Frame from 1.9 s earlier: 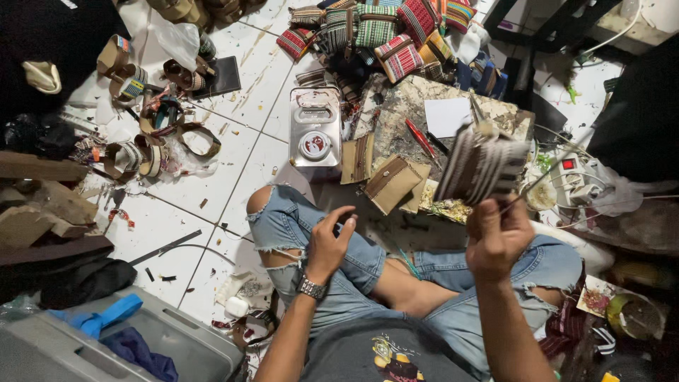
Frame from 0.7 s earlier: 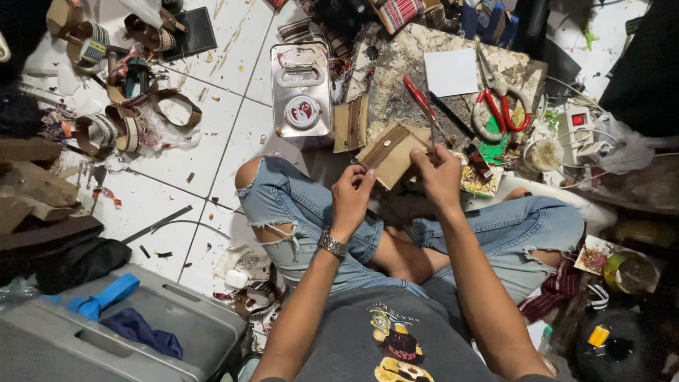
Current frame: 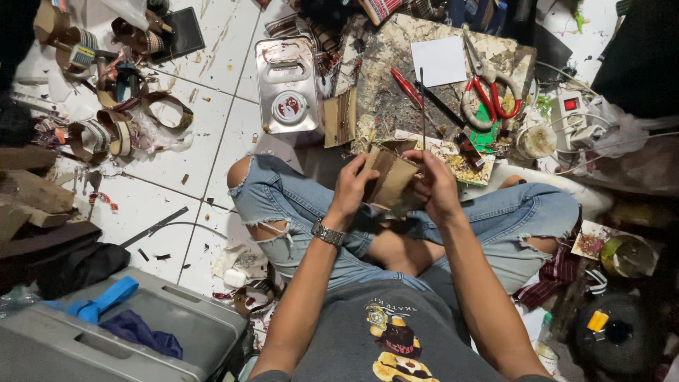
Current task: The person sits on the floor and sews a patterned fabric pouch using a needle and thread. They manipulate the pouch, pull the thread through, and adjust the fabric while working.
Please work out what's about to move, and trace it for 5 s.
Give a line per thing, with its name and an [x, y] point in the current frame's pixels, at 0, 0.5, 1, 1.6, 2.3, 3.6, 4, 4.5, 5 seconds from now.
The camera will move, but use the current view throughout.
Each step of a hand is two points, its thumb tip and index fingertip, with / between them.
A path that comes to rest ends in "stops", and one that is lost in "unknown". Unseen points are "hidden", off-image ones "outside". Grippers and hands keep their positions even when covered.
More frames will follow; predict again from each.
tan-lined patterned fabric pouch: [393, 180] [398, 190] [390, 231] [367, 250] [370, 249] [374, 230] [397, 237] [388, 239] [379, 248]
tan pouch with brown strip: [395, 147] [388, 148] [366, 182] [378, 197] [365, 185] [335, 163] [367, 155] [367, 149] [366, 167]
left hand: [383, 171]/[383, 160] [382, 169]/[386, 174] [379, 212]/[385, 193] [371, 217]/[384, 199] [370, 215]/[384, 181] [361, 205]/[359, 167] [382, 209]/[382, 167] [377, 208]/[377, 165] [376, 212]/[374, 178]
right hand: [427, 154]/[407, 154] [426, 160]/[406, 149] [440, 155]/[436, 134] [460, 152]/[462, 144] [459, 140]/[462, 130] [425, 211]/[417, 206] [439, 215]/[437, 202] [467, 209]/[464, 200] [427, 200]/[425, 189]

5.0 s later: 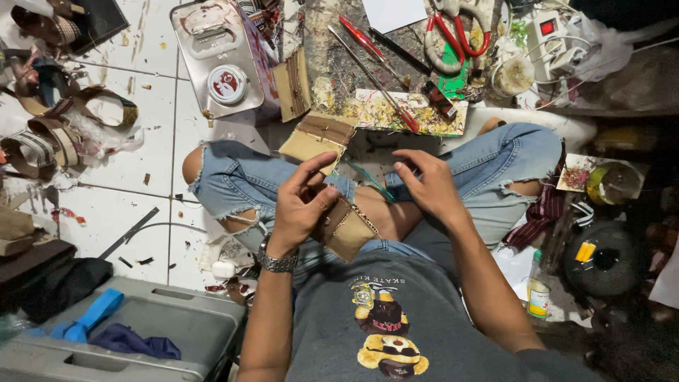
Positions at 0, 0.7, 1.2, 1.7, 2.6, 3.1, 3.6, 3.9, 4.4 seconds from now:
tan-lined patterned fabric pouch: [346, 229] [349, 225] [349, 209] [352, 227] [360, 213] [374, 183] [352, 156] [344, 144] [333, 122]
tan pouch with brown strip: [318, 141] [322, 129] [335, 105] [350, 123] [338, 73] stops
long red-handled screwdriver: [375, 81] [375, 81] [375, 81] [375, 81] [375, 81] [375, 81] [382, 105] [394, 124] [366, 184]
red and white handled scissors: [453, 21] [436, 15] [469, 82] [417, 193] [454, 170] [436, 33] [442, 37] stops
left hand: [338, 190]/[331, 152] [349, 182]/[342, 143] [358, 172]/[357, 125] [372, 187]/[372, 133] [375, 178]/[380, 139] [349, 160]/[356, 141] [325, 148]/[325, 136] [316, 151]/[312, 139] [315, 140]/[318, 143]
right hand: [397, 163]/[394, 152] [443, 34]/[455, 8] [452, 114]/[451, 82] [405, 216]/[396, 182] [436, 171]/[435, 164] [440, 42]/[446, 16] [395, 117]/[397, 103] [418, 139]/[418, 137] [413, 202]/[407, 196]

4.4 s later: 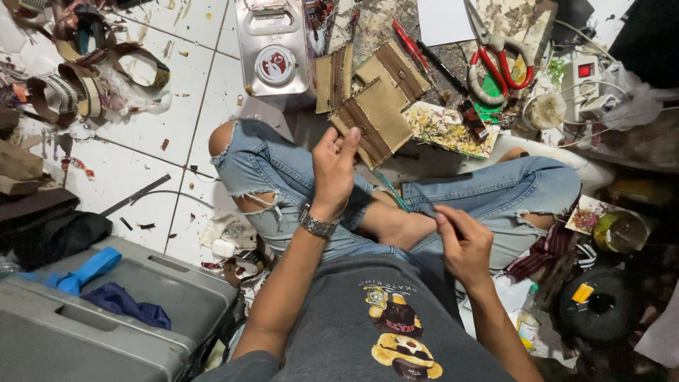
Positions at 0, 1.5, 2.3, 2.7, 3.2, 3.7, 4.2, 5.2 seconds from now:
tan-lined patterned fabric pouch: [372, 121] [384, 140] [376, 131] [386, 134] [369, 135] [342, 134] [391, 179] [394, 191]
long red-handled screwdriver: [408, 186] [398, 187] [402, 180] [414, 175] [426, 175] [416, 183] [435, 91] [431, 85]
left hand: [352, 135]/[354, 139] [367, 152]/[367, 153] [382, 164]/[372, 133] [380, 148]/[380, 138] [362, 146]/[361, 140] [338, 151]/[325, 133] [375, 173]/[375, 164] [378, 170]/[353, 194]
right hand: [437, 214]/[432, 206] [418, 215]/[406, 210] [419, 215]/[411, 206] [431, 213]/[417, 208] [457, 210]/[445, 205] [447, 205]/[441, 211] [425, 150]/[432, 125] [415, 180]/[411, 166]

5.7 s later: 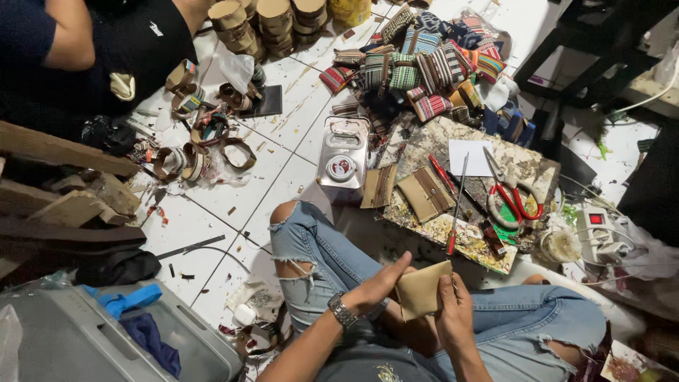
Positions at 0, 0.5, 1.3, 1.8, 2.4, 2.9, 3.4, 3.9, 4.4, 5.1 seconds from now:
tan-lined patterned fabric pouch: [424, 290] [416, 296] [422, 301] [421, 290] [420, 289] [426, 283] [413, 278] [417, 274] [429, 269] [430, 274]
left hand: [409, 253]/[418, 291] [412, 275]/[404, 283] [419, 300]/[414, 294] [418, 286]/[416, 279] [420, 284]/[415, 274] [410, 282]/[417, 269] [400, 275]/[405, 271] [402, 273]/[405, 270] [422, 279]/[417, 261] [420, 287]/[417, 275]
right hand: [446, 277]/[438, 282] [451, 279]/[422, 276] [431, 293]/[421, 288] [424, 286]/[428, 290] [418, 296]/[423, 288] [420, 285]/[433, 279] [414, 285]/[427, 289] [424, 282]/[437, 289] [432, 269]/[431, 276] [430, 278]/[422, 289]

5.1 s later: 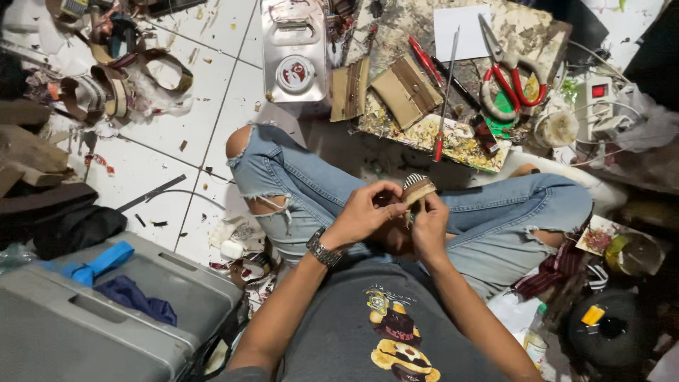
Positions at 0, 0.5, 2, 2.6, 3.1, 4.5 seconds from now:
tan-lined patterned fabric pouch: [417, 190] [414, 189] [399, 195] [397, 195] [396, 186] [402, 180]
left hand: [407, 208]/[403, 194] [405, 198]/[400, 196] [385, 210]/[388, 185] [389, 198]/[386, 187] [381, 189]/[380, 177] [392, 188]/[390, 162]
right hand: [417, 192]/[408, 205] [425, 197]/[412, 210] [405, 196]/[415, 186] [405, 198]/[414, 211] [413, 190]/[415, 192] [417, 184]/[422, 169]

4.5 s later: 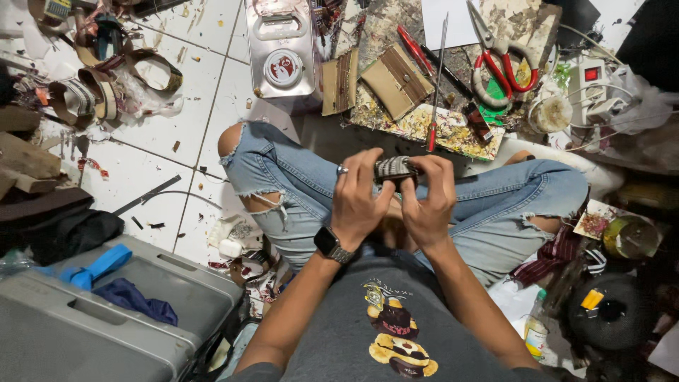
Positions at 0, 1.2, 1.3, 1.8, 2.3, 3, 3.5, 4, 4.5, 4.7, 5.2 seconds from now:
tan-lined patterned fabric pouch: [395, 170] [381, 177] [371, 173] [356, 157] [353, 144] [376, 159] [376, 159] [391, 170] [379, 171] stops
long red-handled screwdriver: [438, 84] [438, 84] [438, 84] [448, 96] [390, 181] [397, 200] [408, 197] [409, 211] [412, 210] [411, 213] [406, 218]
left hand: [385, 178]/[382, 152] [385, 165]/[395, 150] [358, 145]/[380, 151] [338, 134]/[363, 138] [339, 123]/[353, 119] [354, 145]/[383, 137] [365, 138]/[379, 135] [393, 182]/[409, 160] [376, 165]/[387, 152] [384, 171]/[395, 163] [340, 170]/[384, 179]
right hand: [409, 173]/[414, 158] [390, 188]/[382, 165] [405, 171]/[405, 142] [455, 128]/[456, 124] [421, 214]/[409, 204] [409, 221]/[395, 218] [422, 216]/[418, 209] [419, 225]/[406, 227] [423, 224]/[417, 220] [419, 225]/[409, 223] [416, 234]/[405, 242]

